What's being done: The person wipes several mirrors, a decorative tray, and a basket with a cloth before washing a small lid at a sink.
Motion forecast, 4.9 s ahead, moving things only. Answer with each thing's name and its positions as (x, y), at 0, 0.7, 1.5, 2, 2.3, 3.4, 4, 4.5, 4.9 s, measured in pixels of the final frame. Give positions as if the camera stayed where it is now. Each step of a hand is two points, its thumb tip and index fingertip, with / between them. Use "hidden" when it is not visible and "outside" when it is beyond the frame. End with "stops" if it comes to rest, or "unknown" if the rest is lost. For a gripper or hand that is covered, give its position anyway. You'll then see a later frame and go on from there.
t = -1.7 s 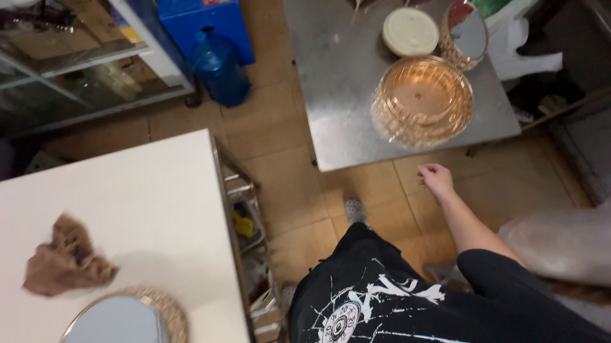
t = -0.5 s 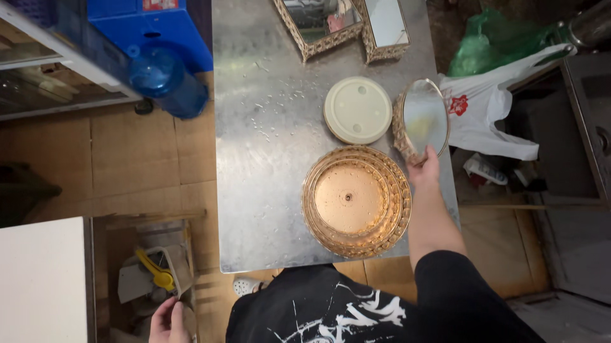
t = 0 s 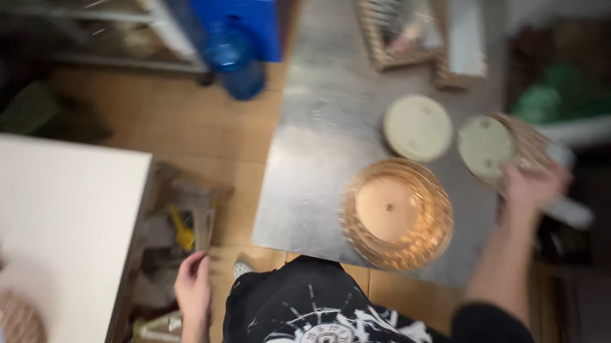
oval gold-rimmed mirror tray: (501, 148) (73, 263) (15, 246) outside stops
wide rectangular mirror tray: (399, 29) (399, 29) (399, 29) (399, 29) (399, 29) (399, 29) (398, 34) (368, 42) (305, 88)
left hand: (204, 261)/(201, 255) (71, 299)/(73, 291) outside (8, 197)/(3, 188) (58, 129)/(49, 113) (287, 30)/(292, 28) outside outside/(384, 11) (340, 60)/(334, 72)
right hand: (505, 171)/(545, 161) (163, 223)/(168, 207) (87, 216)/(106, 204) (210, 193)/(223, 185) (287, 212)/(292, 209) (320, 104)/(321, 106) (390, 82)/(391, 94) (351, 75)/(343, 96) (242, 98)/(244, 115)

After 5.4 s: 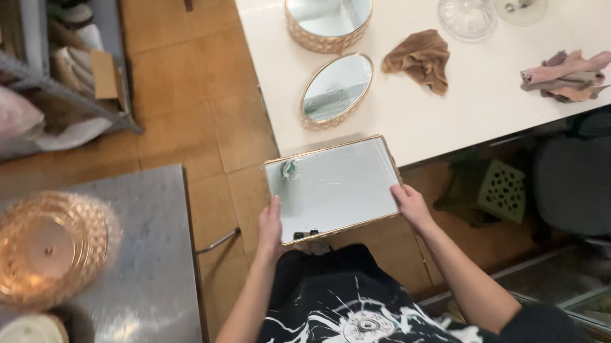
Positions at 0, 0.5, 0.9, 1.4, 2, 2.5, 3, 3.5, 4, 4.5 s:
wide rectangular mirror tray: (333, 190) (356, 150) (366, 122) (364, 128) (406, 93) (368, 118) (372, 133) (386, 123) stops
left hand: (274, 201)/(286, 203) (306, 161)/(307, 166) (318, 138)/(317, 148) (320, 148)/(321, 154) (381, 111)/(375, 108) (362, 112)/(362, 108) (320, 147)/(325, 148) (322, 149)/(312, 149) (169, 288)/(169, 284) outside
right hand: (393, 188)/(390, 196) (413, 147)/(410, 161) (417, 109)/(419, 122) (412, 111)/(413, 123) (432, 107)/(412, 66) (389, 121)/(383, 104) (425, 107)/(413, 111) (424, 105)/(424, 91) (294, 167)/(289, 164) (220, 208)/(218, 204)

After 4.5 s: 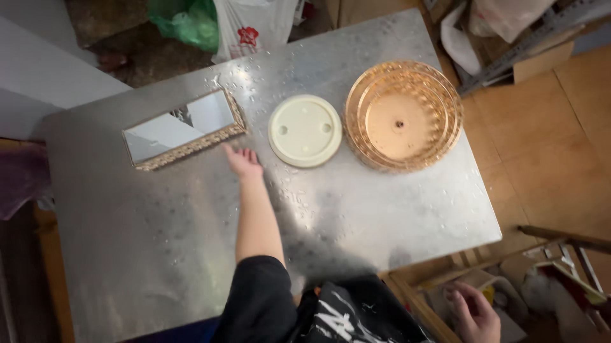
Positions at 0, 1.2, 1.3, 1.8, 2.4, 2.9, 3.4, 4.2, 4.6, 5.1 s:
narrow rectangular mirror tray: (183, 129) (522, 242) outside outside outside outside stops
left hand: (222, 144)/(235, 147) (501, 196)/(523, 208) (556, 228)/(574, 244) outside outside outside outside outside outside outside
right hand: (457, 296)/(457, 286) outside outside outside outside outside outside outside outside outside

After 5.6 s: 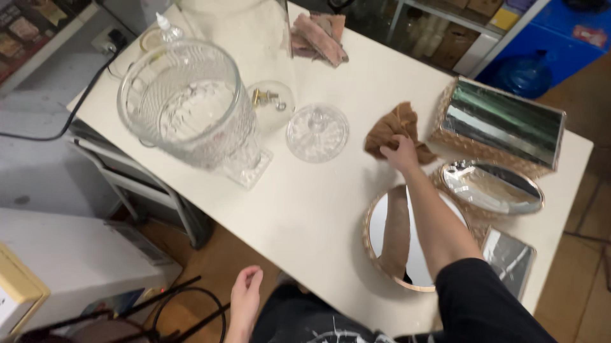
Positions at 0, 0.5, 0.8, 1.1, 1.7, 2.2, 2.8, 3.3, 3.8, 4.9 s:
round gold-rimmed mirror tray: (412, 237) (412, 237) (416, 235) (393, 237) (387, 237) (385, 224) (381, 230) (374, 214) (369, 217) (390, 110)
brown cloth: (397, 134) (422, 212) (445, 279) (386, 245) (368, 225) (386, 248) (379, 238) (373, 218) (404, 246) (412, 293)
left hand: (259, 272)/(259, 269) (333, 231)/(336, 232) (366, 207)/(379, 218) (348, 214)/(363, 220) (333, 207)/(349, 208) (338, 199)/(356, 210) (328, 206)/(345, 209) (319, 201)/(336, 199) (322, 197)/(341, 201) (346, 151)/(356, 155)
right hand: (382, 152)/(393, 141) (484, 229)/(470, 225) (457, 278)/(465, 263) (338, 238)/(349, 223) (330, 223)/(338, 209) (336, 243)/(351, 227) (336, 233)/(350, 216) (329, 219)/(341, 201) (380, 254)/(394, 243) (430, 312)/(440, 308)

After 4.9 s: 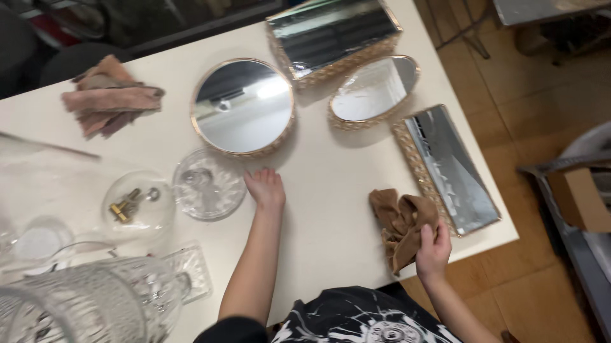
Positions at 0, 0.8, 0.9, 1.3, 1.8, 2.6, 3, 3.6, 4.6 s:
oval gold-rimmed mirror tray: (373, 91) (373, 91) (373, 91) (373, 91) (373, 91) (373, 91) (373, 91) (373, 91) (413, 143)
narrow rectangular mirror tray: (448, 171) (444, 171) (436, 176) (410, 175) (400, 163) (371, 188) (338, 200) (264, 242) (265, 241)
brown cloth: (404, 226) (602, 196) (550, 201) (476, 139) (377, 194) (383, 198) (402, 174) (435, 153) (416, 182)
left hand: (249, 171)/(260, 164) (441, 213)/(409, 189) (421, 206)/(397, 188) (373, 232)/(378, 223) (346, 214)/(358, 199) (309, 215)/(326, 209) (284, 224)/(301, 217) (218, 270)/(209, 268) (360, 186)/(370, 171)
right hand: (428, 228)/(430, 216) outside (582, 190)/(569, 171) (478, 121)/(475, 107) (368, 233)/(359, 214) (361, 207)/(358, 193) (386, 177)/(390, 168) (450, 125)/(453, 120) (405, 201)/(407, 187)

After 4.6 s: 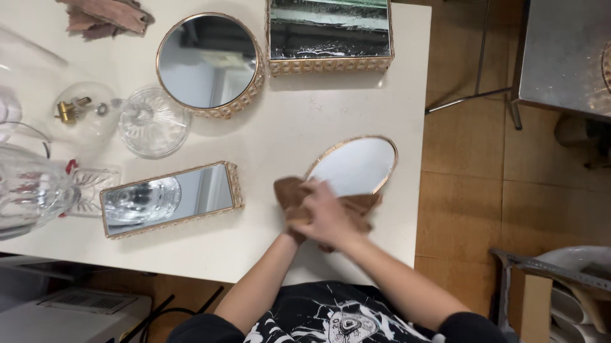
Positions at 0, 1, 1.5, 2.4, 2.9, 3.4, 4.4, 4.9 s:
oval gold-rimmed mirror tray: (351, 171) (326, 205) (284, 145) (277, 138) stops
wide rectangular mirror tray: (329, 31) (329, 31) (329, 31) (329, 37) (387, 111) (361, 179) (352, 191) (351, 197)
brown cloth: (325, 208) (382, 182) (399, 217) (382, 99) (372, 194) (346, 274) (320, 233) (367, 159)
left hand: (294, 189)/(311, 180) (270, 204)/(286, 199) (245, 173)/(256, 161) (320, 182)/(329, 186) (342, 162)/(347, 166) (319, 187)/(320, 186) (305, 205)/(312, 207) (302, 202)/(311, 203)
right hand: (305, 220)/(313, 209) (385, 183)/(382, 169) (420, 208)/(421, 195) (383, 60)/(378, 68) (385, 173)/(377, 176) (364, 253)/(356, 244) (326, 259)/(323, 241) (345, 154)/(347, 144)

